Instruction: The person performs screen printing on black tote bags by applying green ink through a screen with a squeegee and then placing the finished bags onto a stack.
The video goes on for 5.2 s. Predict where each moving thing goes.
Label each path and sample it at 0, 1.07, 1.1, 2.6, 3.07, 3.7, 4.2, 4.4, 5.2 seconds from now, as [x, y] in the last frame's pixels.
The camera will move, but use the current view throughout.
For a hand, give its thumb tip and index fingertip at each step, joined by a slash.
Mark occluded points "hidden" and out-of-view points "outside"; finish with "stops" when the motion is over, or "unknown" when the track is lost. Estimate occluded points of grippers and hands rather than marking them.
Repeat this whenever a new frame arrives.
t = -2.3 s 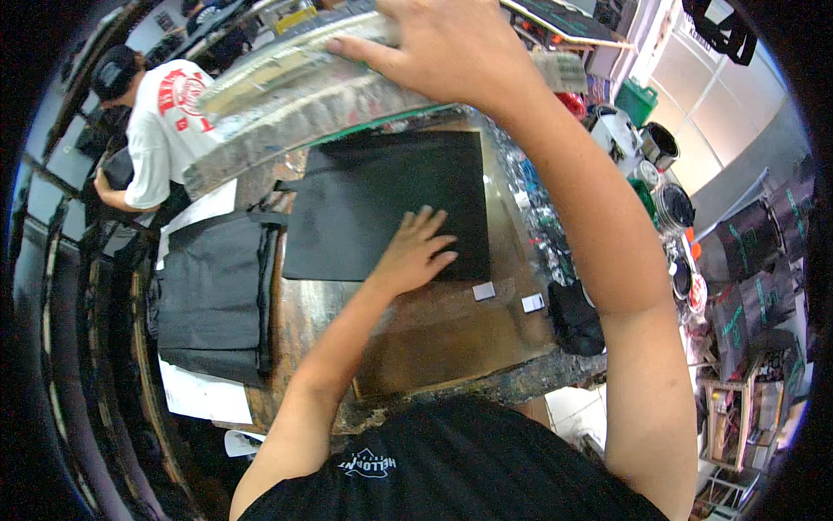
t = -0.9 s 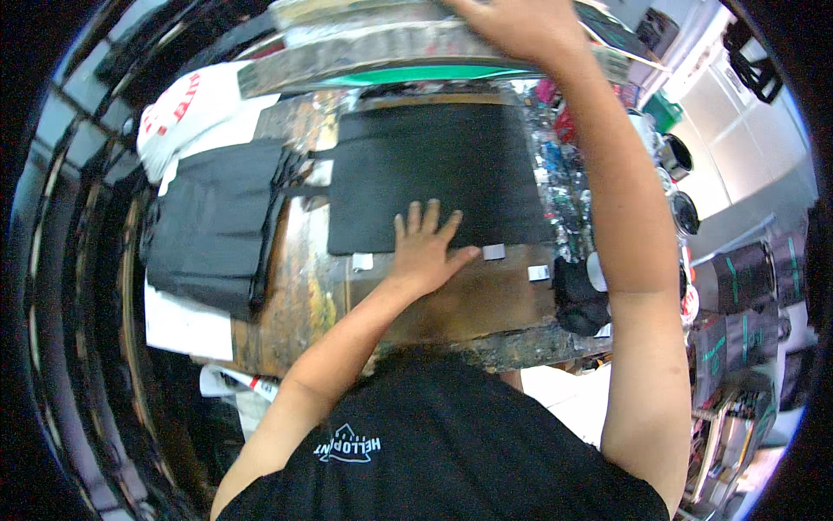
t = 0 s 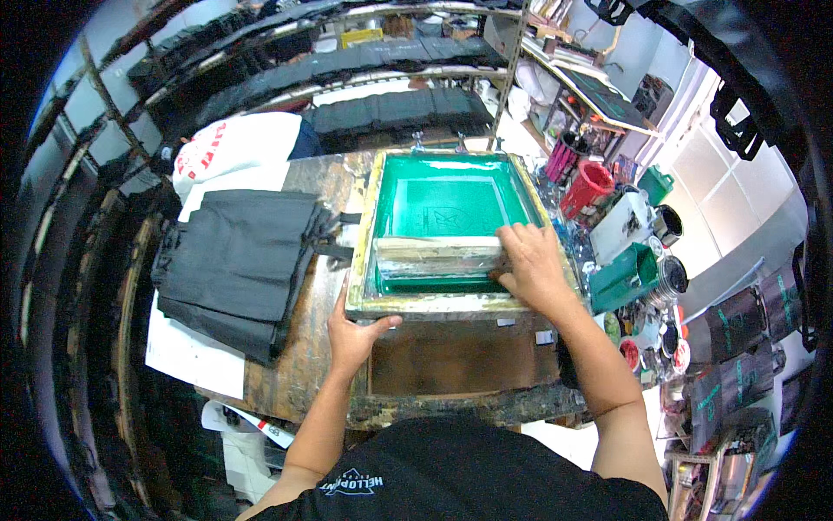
wooden printing screen with green mesh: [453, 228] [457, 256] [458, 254] [457, 241] [457, 241] [457, 241] [457, 241] [457, 241] [450, 218]
wooden squeegee: [445, 258] [442, 205] [444, 200] [444, 165] [446, 190] [455, 266] [459, 298] [445, 309] [455, 274]
left hand: [399, 317]/[363, 277] [401, 355]/[355, 308] [401, 356]/[356, 308] [437, 168]/[411, 159] [441, 191]/[412, 184] [451, 273]/[418, 263] [454, 313]/[424, 300] [426, 337]/[399, 292] [389, 311]/[345, 269]
right hand: [500, 273]/[502, 238] [482, 223]/[481, 192] [481, 218]/[480, 187] [467, 180]/[467, 155] [472, 202]/[473, 181] [496, 269]/[490, 256] [496, 309]/[495, 290] [492, 319]/[490, 291] [499, 283]/[505, 248]

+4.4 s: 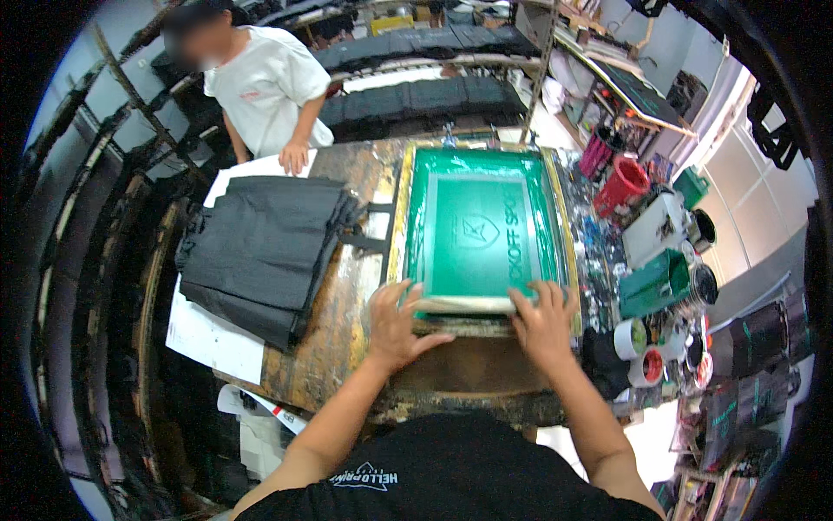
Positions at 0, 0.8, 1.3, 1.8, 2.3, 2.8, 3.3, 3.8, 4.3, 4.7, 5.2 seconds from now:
wooden printing screen with green mesh: [480, 232] [477, 211] [481, 178] [474, 158] [485, 154] [496, 143] [493, 155] [489, 136] [488, 132] [489, 137] [481, 133]
wooden squeegee: [469, 306] [480, 271] [478, 125] [476, 103] [480, 108] [492, 93] [481, 104] [471, 84] [471, 82] [463, 84] hidden
black tote bag: hidden hidden [441, 245] [427, 231] [322, 221] [170, 135] [170, 135] [170, 135] hidden hidden hidden
black tote bag: [264, 254] [264, 254] [264, 254] [264, 254] [264, 254] [264, 254] [264, 243] [349, 231] [408, 246] [478, 238] [479, 243]
left hand: [447, 334]/[422, 287] [410, 306]/[366, 262] [405, 292]/[368, 258] [368, 222]/[369, 204] [249, 224]/[226, 219] [324, 305]/[281, 279] [270, 285]/[266, 276] [418, 272]/[424, 255] [464, 344]/[457, 289] [526, 340]/[522, 286] [535, 354]/[529, 296]
right hand: [517, 319]/[516, 289] [525, 283]/[533, 246] [528, 135]/[558, 108] [532, 113]/[557, 87] [537, 113]/[560, 89] [555, 99]/[570, 77] [521, 109]/[554, 92] [517, 85]/[548, 75] [502, 74]/[540, 86] [508, 77]/[538, 80] [499, 73]/[543, 89]

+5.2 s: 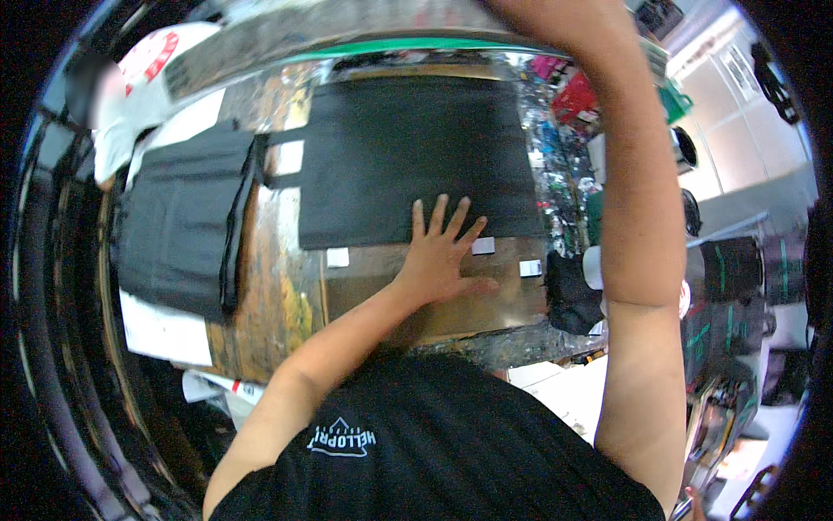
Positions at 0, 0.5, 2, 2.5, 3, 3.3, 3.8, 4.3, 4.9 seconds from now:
wooden printing screen with green mesh: [404, 29] [420, 20] [419, 149] [419, 160] stops
wooden squeegee: hidden hidden [405, 175] [397, 68] [388, 52] [397, 61] [403, 70] [410, 142] [422, 231]
left hand: [493, 285]/[481, 217] [482, 289]/[461, 221] [362, 290]/[303, 241] [363, 298]/[307, 248] [348, 265]/[296, 211] [386, 93]/[357, 54] [402, 77]/[370, 70] [409, 151]/[370, 143] [421, 249]/[381, 235]
right hand: outside outside [464, 187]/[455, 151] [435, 81]/[430, 47] [438, 60]/[427, 32] [437, 59]/[430, 46] [432, 83]/[433, 60] [452, 141]/[444, 130] [470, 238]/[462, 220]

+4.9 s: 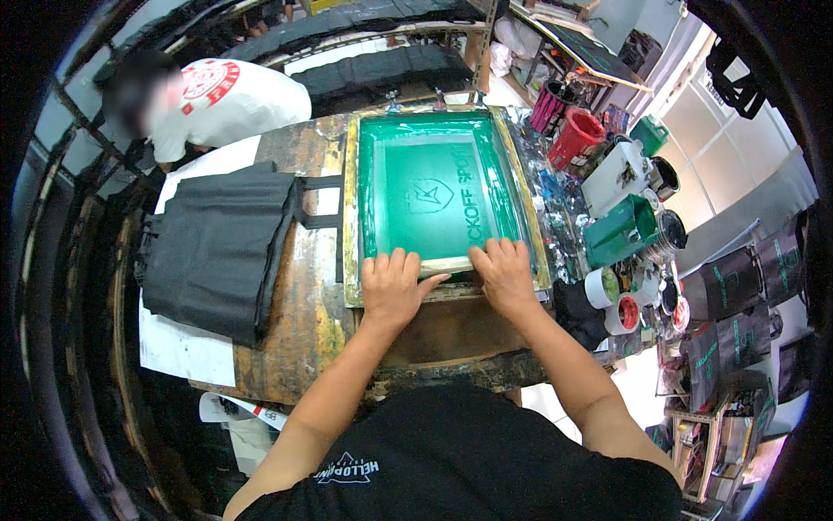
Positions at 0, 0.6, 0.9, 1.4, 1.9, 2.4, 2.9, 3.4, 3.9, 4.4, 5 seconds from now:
wooden printing screen with green mesh: [440, 199] [440, 200] [446, 190] [450, 151] [439, 134] [433, 116] [444, 124] [435, 141] [444, 137] [429, 140] [439, 144]
wooden squeegee: [442, 266] [432, 276] [428, 254] [424, 85] [423, 64] [413, 52] [413, 68] [423, 87] [428, 83] [421, 86] [416, 86]
black tote bag: hidden hidden hidden [478, 201] [453, 204] [335, 210] [241, 244] [196, 244] stops
black tote bag: [217, 251] [217, 251] [217, 251] [217, 251] [217, 251] [217, 251] [217, 251] [217, 251] [217, 251] [217, 251] [246, 249]
left hand: [442, 281]/[408, 268] [374, 316]/[344, 285] [363, 299]/[326, 277] [353, 237]/[302, 202] [342, 248]/[334, 225] [195, 228]/[195, 205] [155, 294]/[138, 295] [408, 329]/[402, 323] [269, 277]/[248, 271] [258, 281]/[244, 281] [321, 235]/[314, 234]
right hand: [483, 272]/[476, 255] [473, 283]/[462, 258] [468, 262]/[466, 229] [436, 89]/[476, 71] [429, 58]/[468, 45] [432, 54]/[469, 43] [447, 69]/[485, 56] [464, 95]/[496, 70] [477, 87]/[502, 60] [470, 89]/[500, 67] [458, 90]/[494, 70]

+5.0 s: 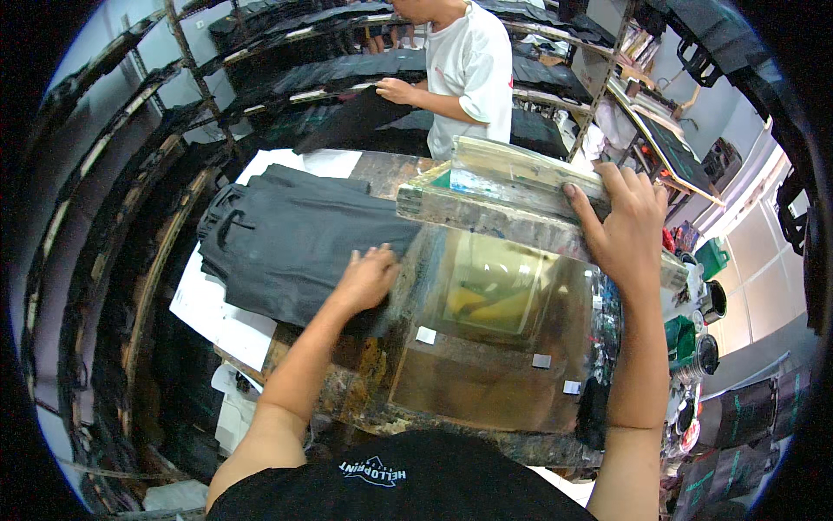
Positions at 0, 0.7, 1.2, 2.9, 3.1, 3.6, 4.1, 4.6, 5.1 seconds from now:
wooden printing screen with green mesh: [534, 228] [533, 201] [538, 189] [505, 266] [503, 265] [508, 274] [507, 280] [513, 277] [513, 277]
wooden squeegee: [534, 173] [531, 152] [523, 151] [497, 305] [501, 304] [489, 289] [504, 202] [502, 181] [511, 192]
black tote bag: [319, 254] [467, 286] [506, 271] hidden hidden hidden hidden hidden hidden
left hand: [396, 269]/[389, 265] [508, 337]/[503, 304] [526, 330]/[522, 279] [441, 357]/[402, 302] [440, 359]/[401, 304] [429, 367]/[397, 311] [427, 373]/[394, 317] [429, 346]/[405, 288] [507, 197]/[484, 181]
right hand: [570, 190]/[602, 178] [568, 157]/[597, 149] [568, 137]/[602, 158] [538, 330]/[544, 296] [543, 336]/[550, 301] [530, 317]/[530, 286] [535, 223]/[535, 193] [529, 199]/[531, 170] [534, 199]/[532, 187]

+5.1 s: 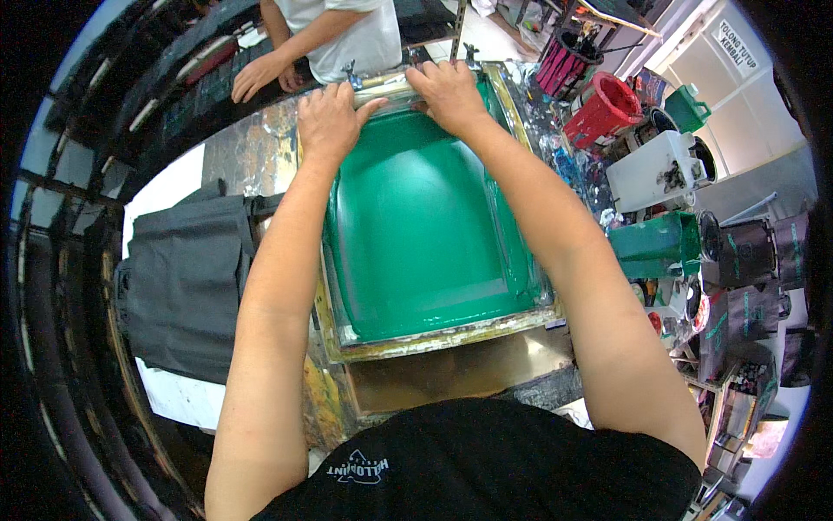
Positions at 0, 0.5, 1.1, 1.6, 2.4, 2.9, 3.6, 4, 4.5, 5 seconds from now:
wooden printing screen with green mesh: [432, 224] [432, 224] [432, 224] [422, 220] [434, 184] [403, 86] [384, 99] [346, 98] [376, 110] [399, 117]
wooden squeegee: [388, 95] [405, 184] [430, 296] [432, 321] [360, 168] [261, 32] [285, 49] [331, 17] [352, 34] [356, 50]
black tote bag: hidden hidden hidden hidden [452, 325] [435, 211] [242, 255] [211, 269] stops
left hand: [384, 104]/[346, 98] [402, 196]/[358, 194] [428, 309]/[387, 308] [361, 352]/[324, 324] [286, 284]/[199, 259] [332, 292]/[312, 262] [137, 288]/[120, 283] [336, 347]/[330, 345] [234, 350]/[217, 348] [246, 350]/[225, 338]
right hand: [423, 90]/[413, 77] [450, 180]/[441, 164] [481, 289]/[471, 277] [478, 326]/[468, 306] [396, 158]/[514, 106] outside/[513, 9] outside/[515, 22] [430, 4]/outside [439, 27]/outside [433, 51]/[522, 23]

